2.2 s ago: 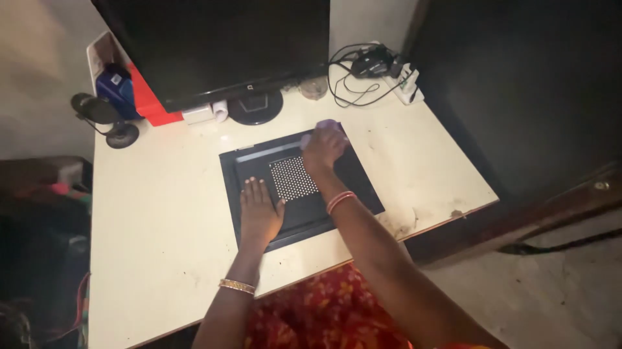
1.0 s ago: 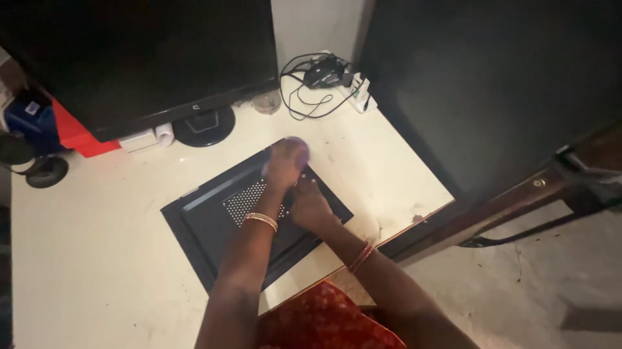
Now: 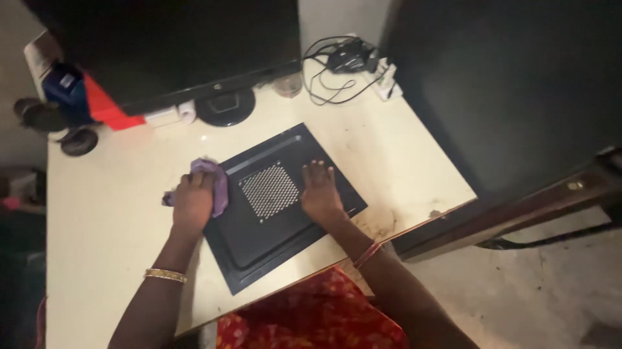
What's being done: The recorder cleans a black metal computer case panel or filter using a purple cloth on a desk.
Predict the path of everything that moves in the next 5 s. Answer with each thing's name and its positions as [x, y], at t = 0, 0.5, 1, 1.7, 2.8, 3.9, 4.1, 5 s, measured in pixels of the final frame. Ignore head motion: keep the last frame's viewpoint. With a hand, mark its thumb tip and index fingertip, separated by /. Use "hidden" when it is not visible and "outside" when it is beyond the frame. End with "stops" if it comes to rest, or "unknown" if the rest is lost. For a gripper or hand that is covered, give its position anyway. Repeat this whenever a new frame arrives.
black metal computer case panel: [274, 201] [273, 199] [277, 185] [266, 194] [270, 194] stops
purple cloth: [209, 184] [213, 241] [214, 239] [267, 209] [248, 245] [247, 194] [293, 134] [323, 161]
left hand: [207, 189]/[212, 175] [209, 251]/[206, 221] [211, 244]/[210, 227] [258, 220]/[247, 191] [249, 261]/[219, 237] [271, 230]/[256, 206] stops
right hand: [305, 191]/[308, 165] [300, 193]/[304, 167] [301, 189]/[301, 164] [260, 207]/[257, 200] [265, 254]/[246, 246] [267, 192]/[252, 188] [293, 149]/[283, 140] [329, 163]/[320, 157]

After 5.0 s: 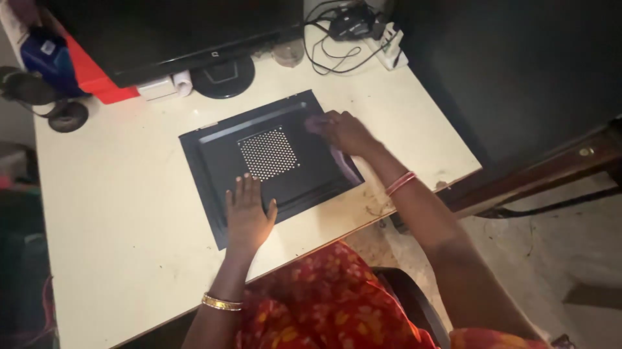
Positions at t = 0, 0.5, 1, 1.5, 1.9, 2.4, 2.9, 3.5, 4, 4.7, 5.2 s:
black metal computer case panel: [270, 163] [267, 164] [269, 168] [276, 170] [277, 168] [285, 168] stops
purple cloth: [322, 129] [349, 178] [374, 172] [335, 235] [274, 203] [270, 148] [256, 128] [204, 140] [220, 237] [229, 217] [251, 215]
left hand: [272, 200]/[254, 178] [270, 201]/[252, 179] [270, 203]/[253, 180] [271, 207]/[257, 181] [277, 213]/[269, 187] [258, 161]/[267, 149] [252, 140]/[257, 128] [199, 159]/[200, 139] [218, 248]/[230, 238] [237, 232]/[232, 218] [261, 213]/[253, 215]
right hand: [329, 131]/[319, 125] [354, 189]/[344, 172] [384, 167]/[373, 161] [338, 207]/[342, 201] [278, 202]/[270, 178] [285, 208]/[283, 180] [284, 204]/[284, 178] [281, 203]/[283, 177] stops

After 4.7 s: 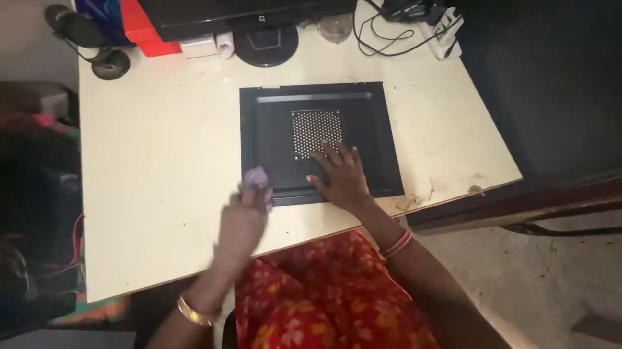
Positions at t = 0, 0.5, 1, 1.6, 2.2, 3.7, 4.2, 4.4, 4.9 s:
black metal computer case panel: [319, 142] [319, 139] [315, 148] [316, 148] [309, 140] [325, 152] [316, 128] [314, 132] [311, 141]
purple cloth: [257, 184] [279, 186] [326, 169] [333, 125] [372, 92] [390, 95] [384, 99] [401, 77] [277, 93]
left hand: [263, 201]/[260, 186] [289, 186]/[280, 186] [331, 196]/[309, 145] [309, 209]/[281, 169] [236, 116]/[207, 105] [214, 104]/[242, 99] [296, 150]/[268, 125] [297, 155]/[267, 129] [277, 110]/[268, 83]
right hand: [309, 179]/[314, 152] [309, 176]/[313, 151] [333, 170]/[328, 152] [320, 149]/[321, 127] [371, 106]/[384, 86] [385, 88]/[394, 86] [380, 98]/[392, 93] [392, 81]/[401, 72] [304, 123]/[309, 104]

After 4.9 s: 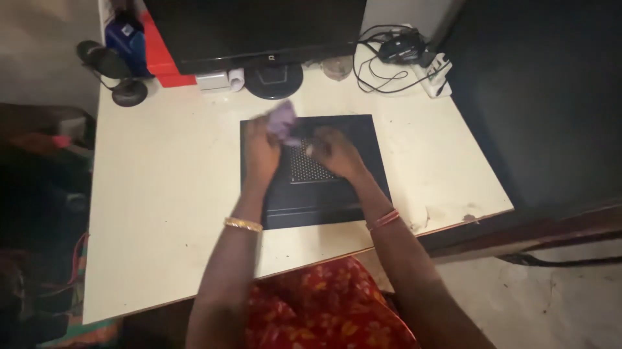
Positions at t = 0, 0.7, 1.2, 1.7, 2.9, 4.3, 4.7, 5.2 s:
purple cloth: [283, 123] [266, 117] [248, 120] [253, 119] [271, 124] [317, 122] [319, 124] [355, 112]
left hand: [282, 139]/[274, 114] [266, 132]/[274, 124] [249, 138]/[249, 126] [253, 134]/[255, 123] [271, 145]/[279, 137] [299, 154]/[292, 134] stops
right hand: [307, 151]/[312, 133] [312, 191]/[301, 147] [311, 189]/[301, 146] [313, 191]/[302, 148] [323, 157]/[321, 143] [312, 139]/[311, 125] [327, 140]/[317, 130] [344, 134]/[343, 121]

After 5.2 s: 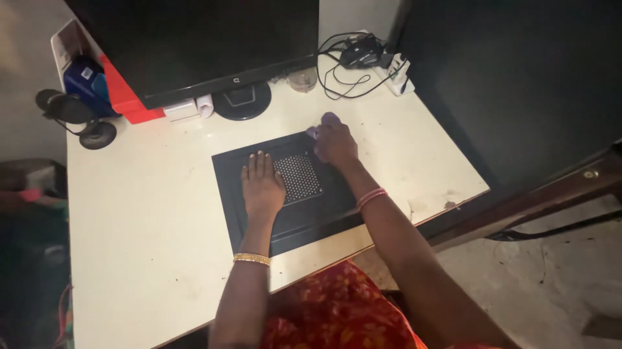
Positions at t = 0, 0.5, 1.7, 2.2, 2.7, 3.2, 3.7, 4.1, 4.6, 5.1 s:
black metal computer case panel: [289, 188] [290, 186] [296, 188] [297, 191] [290, 201] [292, 191] stops
purple cloth: [324, 125] [318, 130] [280, 211] [330, 202] [340, 193] [301, 204] [292, 229] [243, 251] [230, 214] [219, 169]
left hand: [276, 172]/[266, 154] [278, 174]/[267, 154] [265, 170]/[256, 153] [271, 172]/[264, 155] [304, 213]/[294, 186] [308, 238]/[298, 211] [295, 263]/[301, 244] [247, 275]/[257, 260] [236, 242]/[239, 228] [224, 196]/[228, 183]
right hand: [316, 148]/[314, 135] [300, 150]/[302, 146] [291, 221]/[281, 207] [330, 216]/[319, 207] [330, 213]/[325, 195] [346, 190]/[341, 181] [336, 197]/[333, 191] [340, 195]/[336, 191] [334, 205]/[332, 197] [335, 205]/[331, 196]

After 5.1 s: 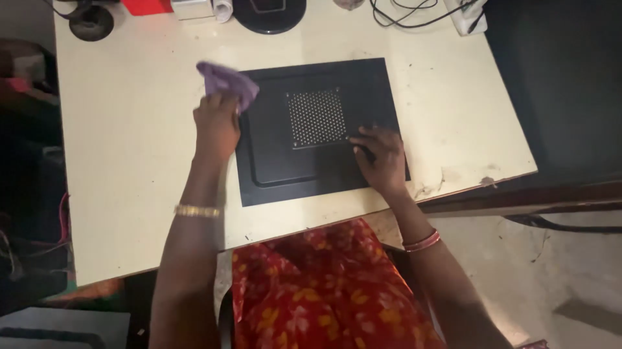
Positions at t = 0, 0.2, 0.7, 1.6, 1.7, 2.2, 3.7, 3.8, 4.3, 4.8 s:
black metal computer case panel: [317, 127] [312, 128] [315, 129] [314, 131] [313, 132] [316, 130] [313, 138] stops
purple cloth: [228, 85] [233, 145] [224, 74] [224, 92] [229, 120] [287, 89] [330, 76] [317, 80] [388, 125] [378, 94]
left hand: [232, 119]/[238, 105] [236, 168]/[242, 156] [231, 102]/[236, 86] [233, 116]/[236, 107] [237, 134]/[241, 127] [290, 140]/[267, 106] [280, 106]/[276, 86] [279, 106]/[278, 87] [277, 109]/[276, 88] [276, 111]/[278, 89]
right hand: [358, 150]/[356, 139] [356, 147]/[357, 132] [354, 146]/[356, 129] [354, 147]/[356, 130] [347, 146]/[354, 126] [285, 107]/[273, 78] [330, 94]/[321, 80] [328, 93]/[315, 79] [383, 137]/[375, 116] [377, 111]/[367, 90]

